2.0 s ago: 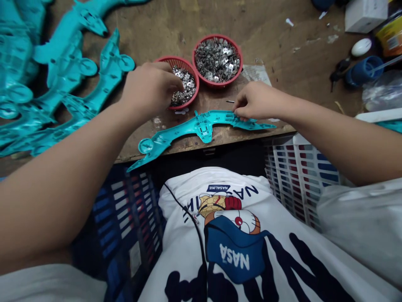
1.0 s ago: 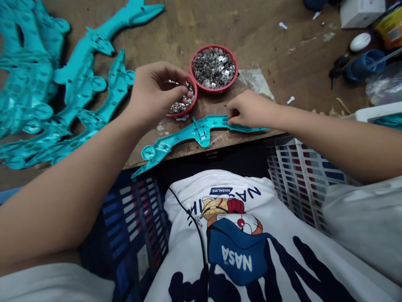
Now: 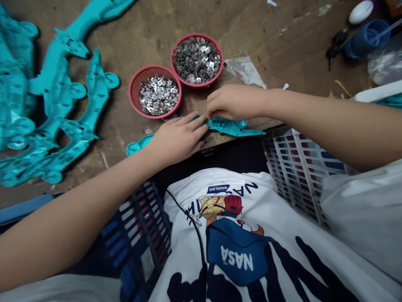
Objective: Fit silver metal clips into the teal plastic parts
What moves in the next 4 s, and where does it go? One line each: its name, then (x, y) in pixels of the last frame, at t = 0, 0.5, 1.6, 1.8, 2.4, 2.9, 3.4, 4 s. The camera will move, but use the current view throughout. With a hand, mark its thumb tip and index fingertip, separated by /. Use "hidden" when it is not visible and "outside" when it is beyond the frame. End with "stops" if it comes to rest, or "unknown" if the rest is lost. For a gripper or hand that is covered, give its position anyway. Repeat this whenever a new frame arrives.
teal curved plastic part: (198, 130) (197, 130) (186, 129) stops
small thin screwdriver: hidden hidden (231, 103) (218, 105) (216, 111) (212, 117) (213, 117) (205, 90)
left hand: (200, 141)/(211, 128) (200, 139)/(210, 127) (190, 125)/(190, 125) (189, 125)/(188, 117) (192, 126)/(197, 114) (193, 126)/(201, 113) (193, 126)/(201, 114) (192, 126)/(201, 117)
right hand: (211, 116)/(208, 122) (211, 117)/(207, 121) (234, 111)/(234, 108) (219, 110)/(215, 107) (216, 113)/(213, 116) (217, 118)/(212, 122) (218, 119)/(213, 121) (207, 104)/(196, 103)

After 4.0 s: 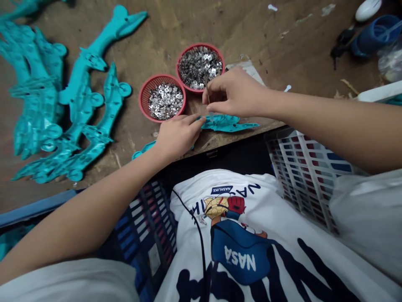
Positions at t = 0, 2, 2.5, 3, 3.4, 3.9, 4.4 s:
teal curved plastic part: (192, 129) hidden (256, 22) stops
teal curved plastic part: (99, 137) (89, 127) hidden (205, 117) (200, 122) (200, 123) (200, 127)
small thin screwdriver: (208, 95) hidden hidden (223, 88) stops
left hand: (196, 129)/(205, 120) (129, 120)/(110, 112) unknown

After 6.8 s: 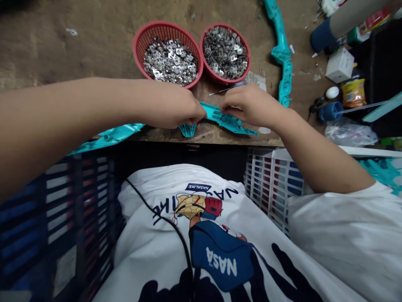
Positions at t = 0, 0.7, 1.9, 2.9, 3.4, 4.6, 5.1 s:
teal curved plastic part: (187, 121) (187, 119) (186, 117) (186, 117) (186, 118) (190, 110) (189, 110)
small thin screwdriver: (227, 89) (227, 89) (227, 89) (227, 89) (225, 90) (221, 108) (234, 76)
silver metal clip: hidden (219, 99) (224, 105) hidden hidden hidden hidden
right hand: (223, 111)/(217, 115) (215, 110)/(210, 102) (225, 110)/(217, 108) (214, 114)/(208, 120) (229, 96)/(219, 95) (232, 105)/(225, 109) (229, 96)/(226, 91)

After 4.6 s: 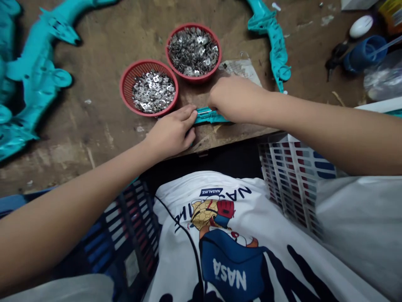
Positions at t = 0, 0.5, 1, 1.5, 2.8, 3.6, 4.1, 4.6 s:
teal curved plastic part: (183, 124) (183, 124) (181, 125) (183, 128) (263, 11) (265, 9) stops
teal curved plastic part: hidden hidden hidden hidden outside hidden (143, 72) (196, 131)
small thin screwdriver: (212, 110) (209, 77) (199, 86) (211, 90) (220, 79) stops
left hand: (192, 134)/(204, 112) (192, 134)/(204, 111) (192, 134)/(203, 113) (192, 128)/(201, 120) (49, 81)/(7, 70) unknown
right hand: (220, 104)/(216, 110) (210, 99)/(206, 95) (201, 104)/(197, 101) (207, 96)/(203, 92) (244, 54)/(264, 41) outside (185, 104)/(181, 117) (212, 92)/(210, 96)

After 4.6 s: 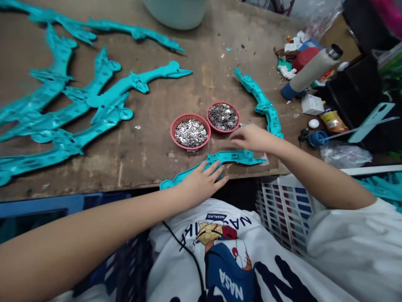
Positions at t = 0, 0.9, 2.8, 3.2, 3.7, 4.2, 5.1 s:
left hand: (213, 183)/(227, 180) (210, 172)/(218, 174) (197, 135)/(197, 137) (211, 168)/(216, 167) (196, 136)/(196, 138) (197, 134)/(196, 135) (201, 135)/(200, 136)
right hand: (231, 140)/(227, 141) (234, 123)/(233, 123) (232, 140)/(239, 140) (236, 143)/(238, 143) (231, 155)/(234, 150) (231, 153)/(234, 150) (233, 150)/(230, 150)

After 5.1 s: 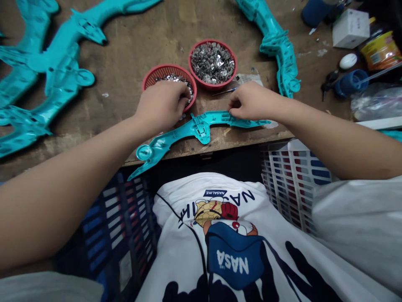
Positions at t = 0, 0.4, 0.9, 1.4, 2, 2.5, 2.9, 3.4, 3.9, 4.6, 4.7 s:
small thin screwdriver: (231, 90) (231, 90) (231, 90) (231, 90) (231, 90) (231, 90) (231, 90) (231, 90) (232, 91) (229, 115) (226, 116)
silver metal clip: hidden hidden hidden (203, 101) (217, 102) hidden hidden hidden hidden hidden hidden
left hand: (184, 96)/(187, 100) (187, 99)/(190, 97) (188, 98)/(194, 100) (202, 104)/(206, 81) (210, 127)/(218, 108) (202, 142)/(207, 141) (203, 141)/(209, 141) (202, 143)/(212, 139) (201, 144)/(204, 140) (206, 136)/(208, 130) (205, 133)/(206, 129)
right hand: (230, 113)/(227, 115) (229, 114)/(225, 116) (227, 115)/(224, 116) (217, 106)/(212, 105) (218, 105)/(208, 104) (225, 118)/(218, 120) (223, 123)/(218, 125) (222, 123)/(218, 126) (228, 104)/(226, 104) (234, 121)/(230, 119) (232, 124)/(229, 122)

